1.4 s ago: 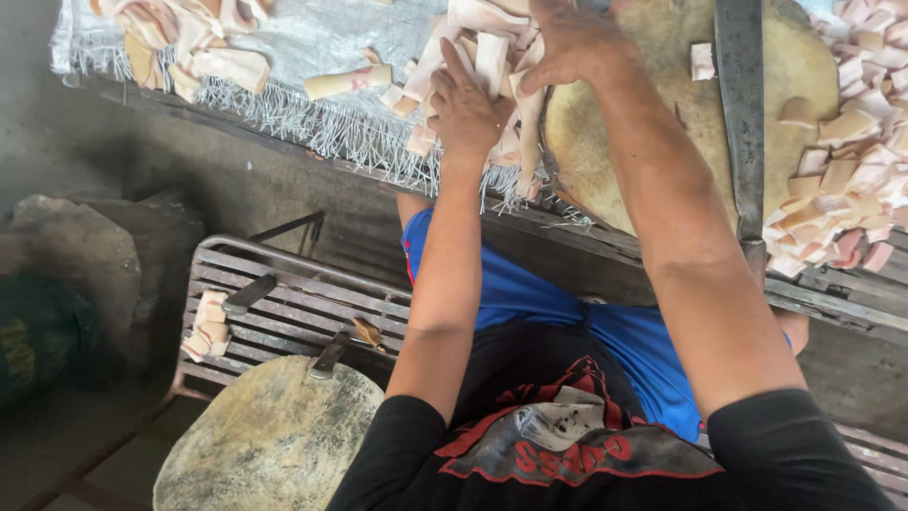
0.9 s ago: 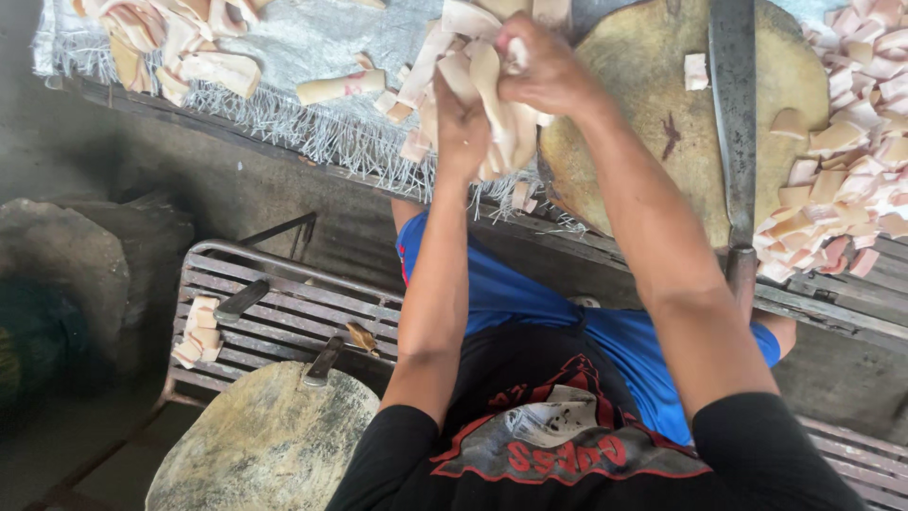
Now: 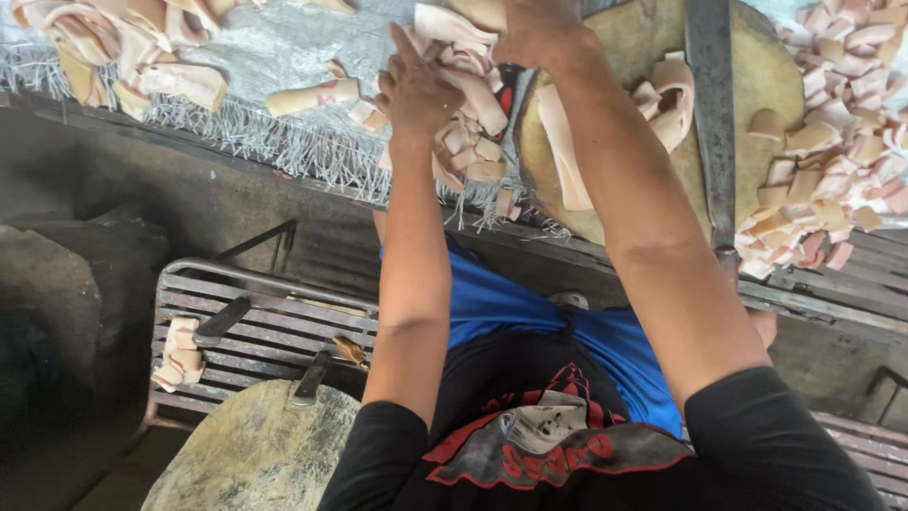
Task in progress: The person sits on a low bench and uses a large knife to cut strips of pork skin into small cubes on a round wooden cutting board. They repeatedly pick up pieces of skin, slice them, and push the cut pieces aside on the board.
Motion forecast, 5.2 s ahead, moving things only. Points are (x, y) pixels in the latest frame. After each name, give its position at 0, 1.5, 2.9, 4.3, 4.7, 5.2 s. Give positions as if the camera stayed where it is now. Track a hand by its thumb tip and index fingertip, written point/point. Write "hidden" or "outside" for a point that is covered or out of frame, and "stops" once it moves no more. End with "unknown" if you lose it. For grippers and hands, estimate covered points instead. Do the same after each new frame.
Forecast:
large knife: (714, 128) (771, 217) outside (873, 301) (815, 284) (837, 273)
pale pink pork skin strip: hidden (705, 105) (712, 230) (728, 231) (720, 226) hidden
pale pink pork skin strip: hidden hidden (665, 140) (665, 140) (683, 149) (688, 154)
left hand: (451, 100)/(409, 33) (675, 143)/(718, 84) (660, 241)/(688, 198) (691, 241)/(718, 200) (671, 166)/(703, 114) (675, 166)/(683, 140)
right hand: (488, 65)/(495, 17) (732, 281)/(760, 263) (786, 380)/(844, 362) (754, 383)/(809, 367) (734, 380)/(772, 350) (770, 353)/(801, 322)

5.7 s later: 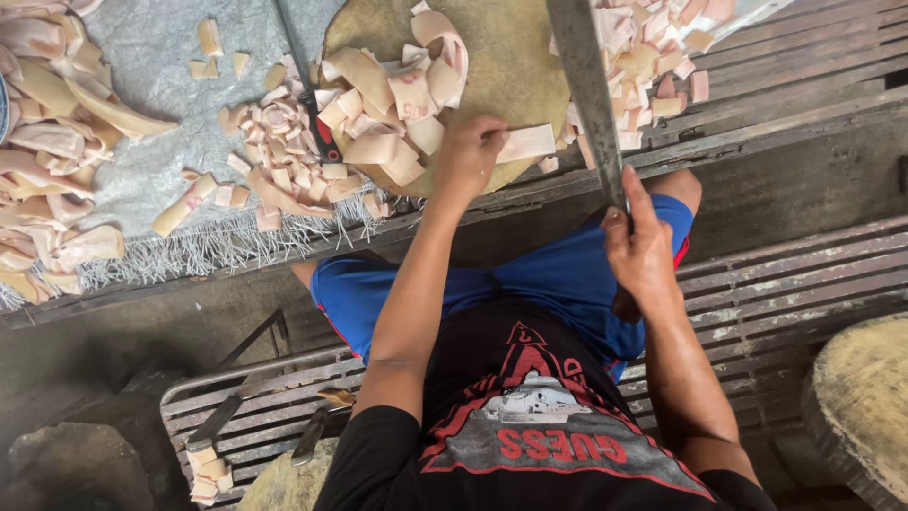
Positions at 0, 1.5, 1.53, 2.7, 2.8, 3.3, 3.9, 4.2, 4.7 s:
large knife: (599, 135) (568, 146) (540, 146) (608, 78) (640, 52) (636, 122) (598, 128) (624, 122) (581, 128)
pork skin strip with red stamp: (411, 94) (411, 94) (411, 94) hidden hidden (401, 61) (452, 68) (492, 76) (507, 136)
left hand: (512, 129)/(512, 118) (495, 163)/(488, 150) (495, 163)/(488, 151) (449, 91)/(433, 67) (446, 80)/(434, 66) (450, 82)/(445, 47) (452, 90)/(438, 51) (494, 83)/(468, 44) (474, 168)/(469, 123)
right hand: (615, 211)/(632, 165) (594, 262)/(603, 223) (585, 264)/(590, 222) (645, 170)/(646, 122) (659, 148)/(667, 93) (640, 200)/(662, 148) (609, 209)/(624, 158) (623, 209)/(649, 156) (605, 221)/(620, 173)

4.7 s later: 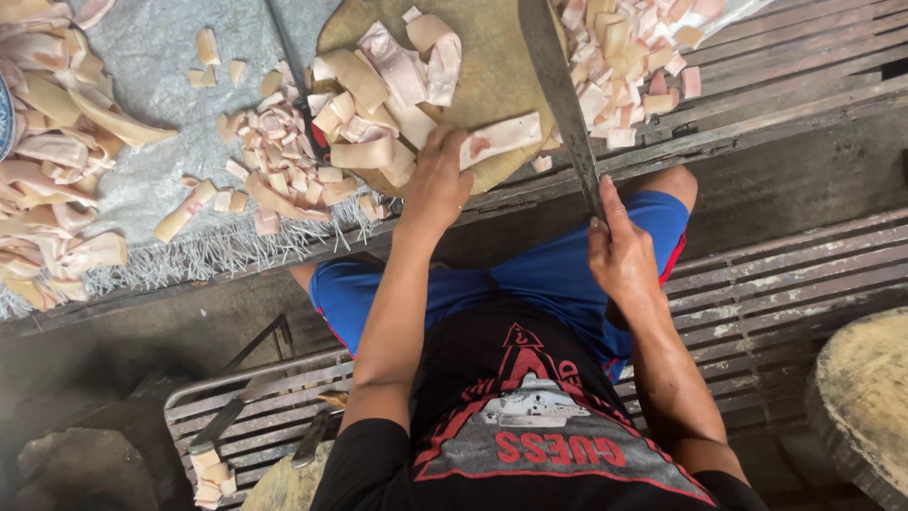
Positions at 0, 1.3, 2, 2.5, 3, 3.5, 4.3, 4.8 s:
large knife: (572, 128) (614, 124) (547, 127) (536, 130) (539, 136) (582, 98) (602, 113) (605, 111)
curved pork skin strip: (441, 51) (441, 51) (441, 51) (441, 51) (441, 51) (440, 40) (454, 16) (527, 14)
left hand: (466, 170)/(460, 126) (499, 155)/(496, 129) (508, 151)/(501, 126) (500, 153)/(490, 127) (494, 153)/(484, 134) (469, 93)/(438, 58) (466, 60)/outside (507, 37)/(506, 16)
right hand: (598, 221)/(612, 172) (611, 233)/(631, 196) (598, 245)/(604, 199) (595, 250)/(599, 207) (596, 258)/(598, 215) (620, 212)/(625, 169) (619, 201)/(633, 157) (619, 205)/(637, 161)

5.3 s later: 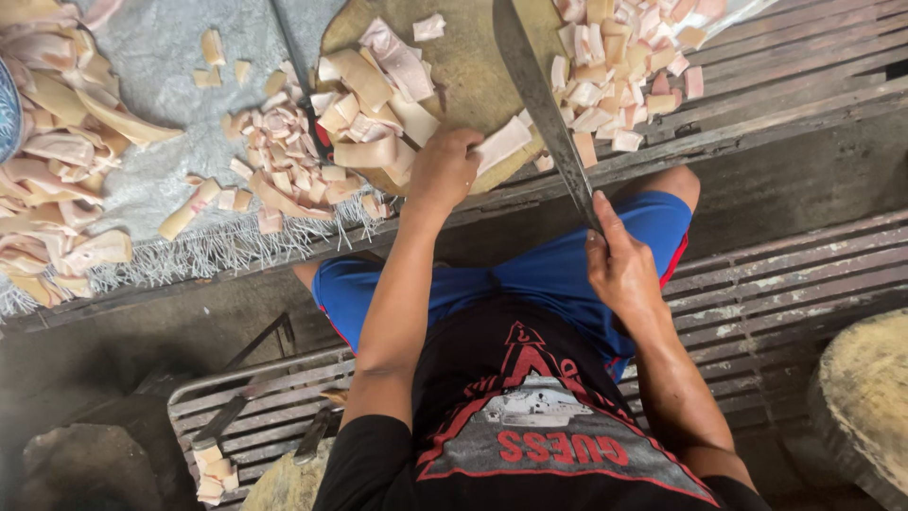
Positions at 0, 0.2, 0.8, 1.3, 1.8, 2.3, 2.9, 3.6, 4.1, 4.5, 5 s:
large knife: (556, 135) (587, 123) (555, 132) (538, 139) (537, 140) (520, 157) (552, 136) (592, 124) (643, 132) (629, 126) (638, 124)
tan and white pork skin strip: (363, 80) (363, 80) (363, 80) (363, 80) (363, 80) (363, 80) (348, 65) (489, 93) (507, 143) stops
left hand: (479, 154)/(479, 137) (477, 171)/(469, 137) (462, 181)/(457, 148) (472, 174)/(467, 145) (488, 164)/(481, 141) (493, 167)/(478, 137) (402, 94)/(365, 65) (469, 138)/(471, 102) (461, 173)/(476, 155) (471, 179)/(475, 160) (460, 175)/(478, 157)
right hand: (596, 235)/(605, 191) (612, 240)/(626, 205) (593, 250)/(601, 211) (589, 258)/(594, 217) (590, 256)/(597, 214) (586, 262)/(586, 220) (614, 223)/(608, 185) (610, 218)/(626, 176) (637, 231)/(658, 196) (635, 235)/(657, 195) (632, 240)/(658, 204)

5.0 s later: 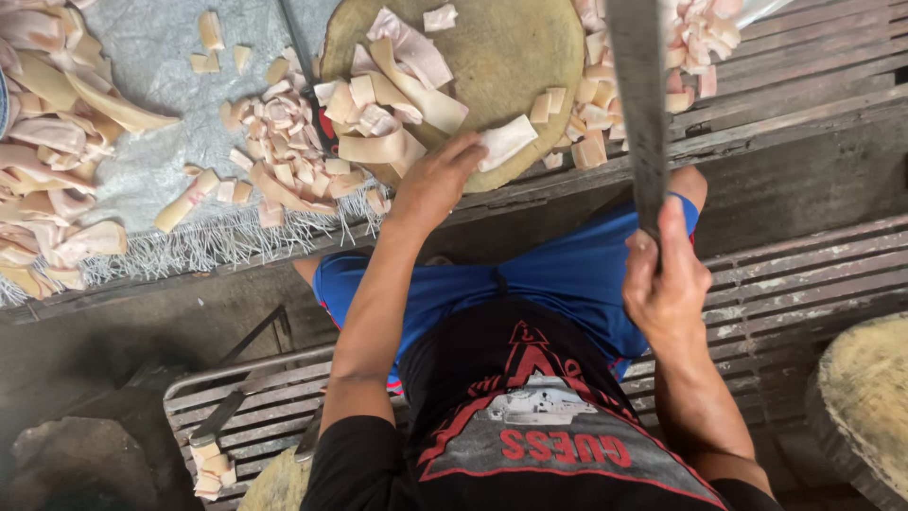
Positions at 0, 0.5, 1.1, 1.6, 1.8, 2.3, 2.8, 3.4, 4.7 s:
large knife: (645, 121) (641, 124) (665, 130) (544, 156) (528, 170) (600, 115) (596, 123) (595, 127) (628, 123)
wrinkled pink pork skin strip: (411, 47) (411, 47) (411, 47) (411, 47) (411, 47) (419, 26) (448, 13) (516, 143) (535, 132)
left hand: (462, 170)/(480, 152) (472, 160)/(492, 143) (487, 158)/(485, 146) (456, 137)/(457, 128) (418, 97)/(412, 76) (448, 59)/(427, 39) (448, 28)/(440, 13) (486, 145)/(488, 125) (521, 152)/(510, 125)
right hand: (636, 238)/(664, 202) (638, 240)/(665, 204) (623, 249)/(646, 219) (600, 267)/(603, 227) (606, 261)/(601, 219) (622, 200)/(636, 158) (608, 206)/(622, 163) (616, 220)/(632, 177) (624, 244)/(642, 205)

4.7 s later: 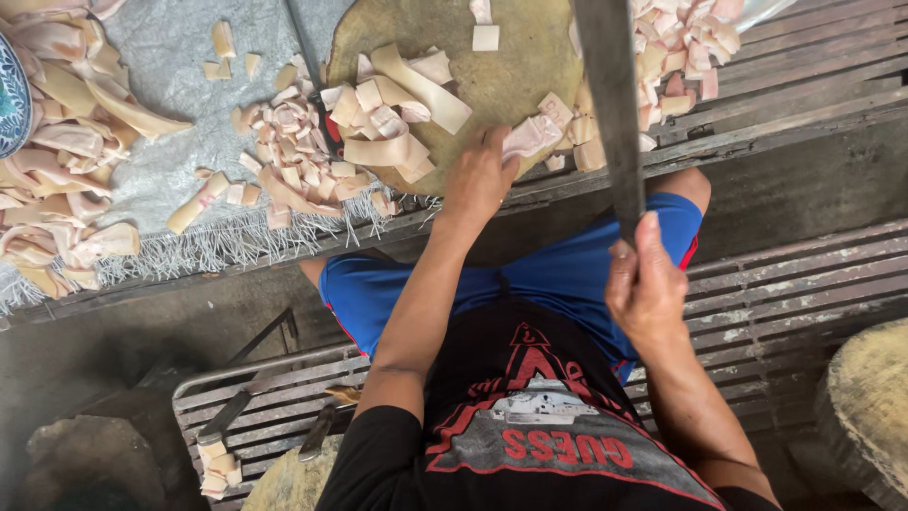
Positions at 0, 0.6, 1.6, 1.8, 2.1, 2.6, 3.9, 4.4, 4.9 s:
large knife: (619, 128) (519, 161) (620, 105) (622, 116) (624, 124) (624, 119) (601, 118) (572, 118) (536, 155)
long cream pork skin strip: (421, 88) (421, 88) (398, 70) (379, 81) (393, 51) (505, 150) (507, 142) stops
left hand: (515, 157)/(505, 130) (453, 148)/(435, 122) (421, 93)/(387, 49) (380, 92)/(376, 60) (386, 81)/(389, 72) (497, 144)/(494, 127) (475, 183)/(473, 155) (460, 172)/(479, 152) (466, 163)/(480, 148)
right hand: (616, 247)/(633, 209) (578, 269)/(579, 226) (638, 188)/(647, 145) (636, 203)/(649, 156) (631, 209)/(646, 162) (638, 218)/(660, 172) (621, 235)/(635, 196) (609, 240)/(620, 201) (593, 247)/(593, 207)

